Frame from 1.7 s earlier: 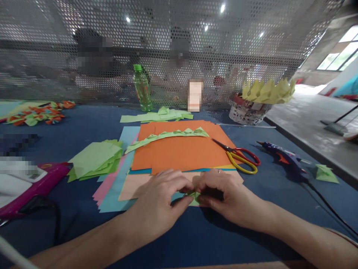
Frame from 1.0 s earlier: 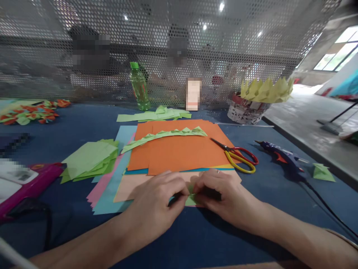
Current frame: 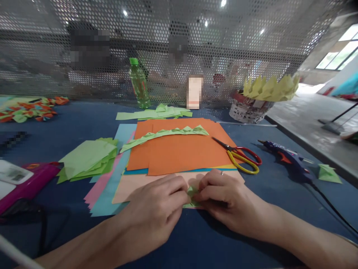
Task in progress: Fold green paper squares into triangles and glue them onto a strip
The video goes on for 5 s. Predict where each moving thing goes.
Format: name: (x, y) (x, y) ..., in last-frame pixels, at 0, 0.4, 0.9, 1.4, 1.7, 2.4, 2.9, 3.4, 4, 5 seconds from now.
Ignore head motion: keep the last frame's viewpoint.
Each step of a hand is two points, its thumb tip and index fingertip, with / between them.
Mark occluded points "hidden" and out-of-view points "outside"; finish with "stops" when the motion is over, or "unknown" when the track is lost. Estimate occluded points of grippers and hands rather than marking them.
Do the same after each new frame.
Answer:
green paper strip with triangles: (164, 133) (164, 133) (164, 133) (164, 133) (164, 133) (164, 133) (164, 133) (164, 133) (164, 133) (197, 134)
left hand: (179, 200)/(188, 210) (176, 208)/(190, 211) (183, 215)/(190, 212) (177, 208)/(184, 213) (178, 212)/(188, 211) (185, 213)/(195, 213) (190, 231)/(198, 215) (181, 194)/(197, 183) (175, 162)/(180, 159) (203, 140)/(198, 137)
right hand: (204, 202)/(196, 207) (211, 198)/(192, 209) (214, 198)/(204, 212) (215, 200)/(206, 211) (214, 201)/(210, 213) (208, 203)/(207, 212) (210, 201)/(210, 211) (201, 188)/(201, 188) (221, 164)/(218, 167) (294, 158)/(308, 177)

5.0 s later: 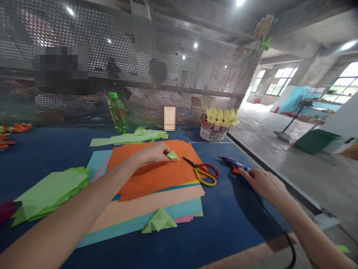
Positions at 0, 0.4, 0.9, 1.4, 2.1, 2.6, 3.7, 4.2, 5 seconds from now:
green paper strip with triangles: (171, 155) (174, 170) (169, 173) (112, 189) (116, 189) (116, 187) stops
blue hot glue gun: (239, 167) (236, 166) (225, 159) (211, 169) (209, 176) (209, 179) stops
left hand: (174, 161)/(171, 158) (170, 172)/(169, 176) (180, 180)/(167, 181) (175, 180)/(172, 171) (178, 183)/(173, 175) (173, 182)/(169, 182) (170, 177)/(165, 181) stops
right hand: (240, 169)/(251, 183) (239, 175)/(243, 178) (230, 165)/(233, 174) (204, 178)/(212, 179) (210, 179)/(214, 179) (214, 181)/(217, 188) (216, 180)/(217, 184) (216, 180)/(214, 182) (215, 181)/(213, 181)

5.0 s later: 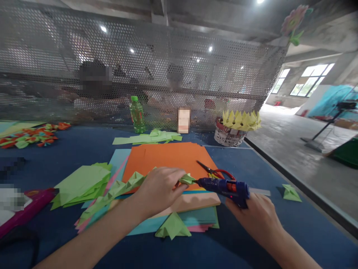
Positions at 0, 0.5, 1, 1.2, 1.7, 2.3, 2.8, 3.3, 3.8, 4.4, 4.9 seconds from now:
folded green paper triangle: (173, 227) (173, 227) (173, 227) (173, 227) (173, 227) (173, 227) (173, 227) (170, 227) (191, 191) (189, 184) (189, 184)
green paper strip with triangles: (133, 183) (134, 179) (135, 179) (135, 179) (133, 177) (133, 177) (131, 179) (121, 184) (122, 186) (122, 190) (121, 192)
blue hot glue gun: (228, 188) (227, 189) (226, 189) (226, 189) (228, 187) (257, 172) (258, 175) (258, 183) stops
left hand: (185, 183)/(181, 184) (182, 181)/(180, 181) (183, 182)/(181, 184) (181, 181)/(181, 182) (182, 177)/(179, 179) (181, 180)/(178, 181) (182, 181)/(177, 181) (178, 181)/(170, 182) (177, 186)/(175, 185) (180, 192)/(176, 188) (182, 194)/(175, 191)
right hand: (235, 190)/(231, 190) (233, 192)/(234, 198) (231, 192)/(233, 200) (232, 193)/(233, 201) (234, 192)/(235, 198) (257, 177)/(259, 181) (262, 178)/(269, 179) (164, 239)/(179, 214) (194, 189)/(197, 192) (197, 185)/(198, 186) (197, 186)/(197, 186)

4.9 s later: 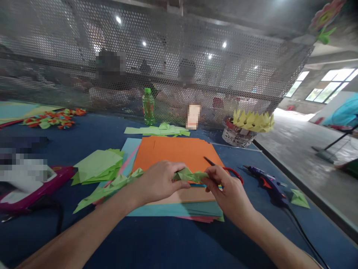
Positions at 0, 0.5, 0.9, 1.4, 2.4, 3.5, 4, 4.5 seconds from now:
folded green paper triangle: (198, 177) (197, 179) (197, 180) (200, 183) (203, 192) (202, 189) (202, 186) (201, 144)
green paper strip with triangles: (134, 176) (135, 176) (135, 176) (134, 174) (139, 180) (140, 181) (141, 174) (168, 140)
left hand: (191, 185)/(183, 182) (192, 184)/(185, 182) (192, 182)/(187, 182) (190, 183)/(184, 186) (189, 186)/(183, 192) (188, 185)/(185, 191) (192, 184)/(191, 184) (198, 198)/(204, 189)
right hand: (205, 179)/(206, 180) (205, 179)/(205, 181) (205, 180)/(204, 183) (197, 187)/(199, 177) (199, 189)/(196, 193) (196, 191)/(195, 193) (197, 188)/(197, 191) (196, 146)/(197, 145)

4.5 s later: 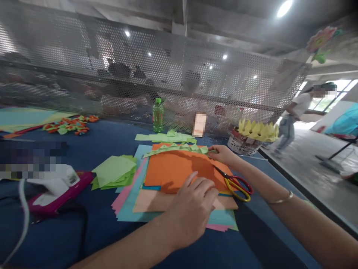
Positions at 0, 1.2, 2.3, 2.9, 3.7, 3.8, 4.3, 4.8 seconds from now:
light green paper square: (113, 168) (113, 168) (127, 164) (181, 184) (201, 202) (200, 202) (199, 213) (199, 208)
right hand: (205, 153)/(206, 153) (208, 168)/(205, 167) (220, 216)/(210, 201) (216, 196)/(210, 196) (217, 198)/(209, 203) (216, 198)/(207, 204) (219, 203)/(208, 212) (221, 207)/(214, 209)

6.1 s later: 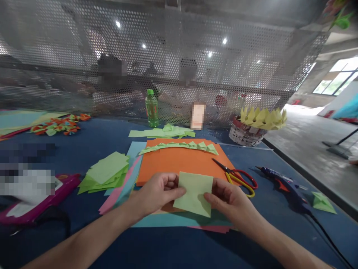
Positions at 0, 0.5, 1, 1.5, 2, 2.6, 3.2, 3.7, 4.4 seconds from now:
light green paper square: (194, 193) (195, 194) (195, 194) (192, 185) (191, 198) (194, 195) (194, 198) stops
yellow paper crown: (262, 119) (262, 119) (262, 119) (262, 119) (262, 119) (262, 119) (262, 119) (261, 118) (256, 113)
right hand: (203, 193)/(200, 192) (203, 194)/(200, 193) (203, 194)/(202, 195) (206, 203)/(208, 183) (209, 204)/(205, 211) (210, 207)/(208, 213) (232, 166)/(228, 169) (278, 117)/(274, 120) (271, 118)/(268, 118)

